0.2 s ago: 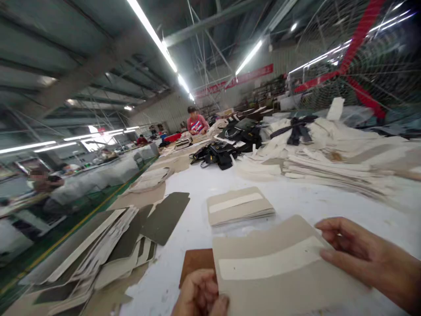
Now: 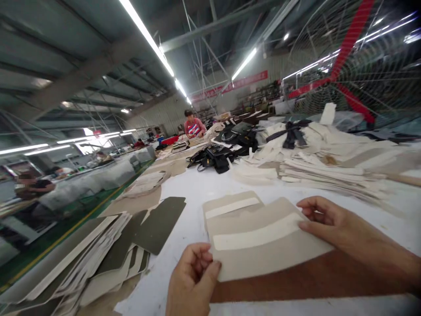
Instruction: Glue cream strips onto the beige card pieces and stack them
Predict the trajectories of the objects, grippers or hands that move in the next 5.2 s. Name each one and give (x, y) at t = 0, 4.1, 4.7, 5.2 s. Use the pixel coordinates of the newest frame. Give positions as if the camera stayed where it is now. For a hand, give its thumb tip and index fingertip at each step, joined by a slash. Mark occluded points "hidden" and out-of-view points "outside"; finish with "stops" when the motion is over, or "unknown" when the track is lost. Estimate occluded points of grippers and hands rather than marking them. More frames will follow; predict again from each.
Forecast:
beige card with cream strip: (263, 241) (236, 211) stops
beige card piece: hidden (123, 204) (168, 213) (240, 261)
olive-backed beige card piece: hidden (133, 242) (160, 252) (148, 285)
left hand: (218, 257)/(209, 251) (115, 231)/(115, 244) (174, 265)/(156, 299) (120, 263)/(125, 277)

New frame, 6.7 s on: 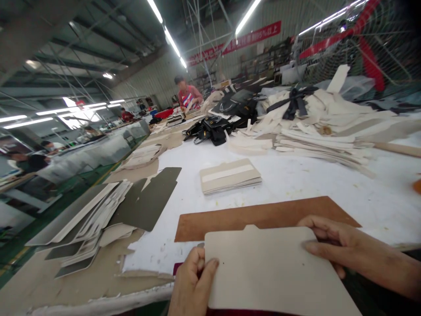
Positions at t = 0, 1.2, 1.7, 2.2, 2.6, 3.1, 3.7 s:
beige card piece: (266, 268) (250, 228) stops
glue bottle with green nozzle: (417, 186) (417, 186) (417, 186) outside (355, 215) (312, 216) (282, 211)
left hand: (215, 255)/(212, 263) (220, 234)/(217, 229) unknown
right hand: (297, 242)/(296, 243) (294, 208)/(299, 204) outside (413, 187)/outside (393, 225)/(377, 211) (341, 226)/(355, 215) (327, 225)/(327, 215)

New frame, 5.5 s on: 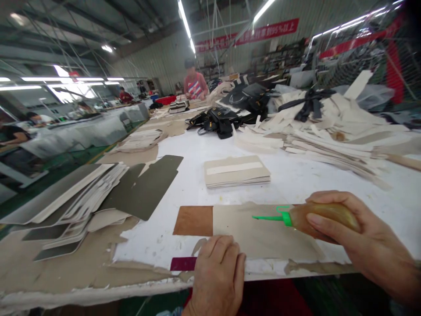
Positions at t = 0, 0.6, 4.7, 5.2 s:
glue bottle with green nozzle: (320, 220) (275, 219) hidden hidden
right hand: (301, 215)/(307, 206) (265, 216)/(270, 209) unknown

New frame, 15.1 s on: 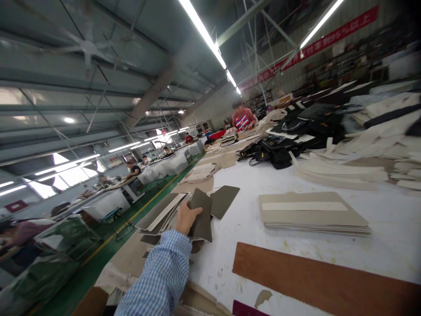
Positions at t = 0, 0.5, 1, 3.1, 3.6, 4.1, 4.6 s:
olive-backed beige card piece: hidden (301, 273) (383, 289) (376, 303) stops

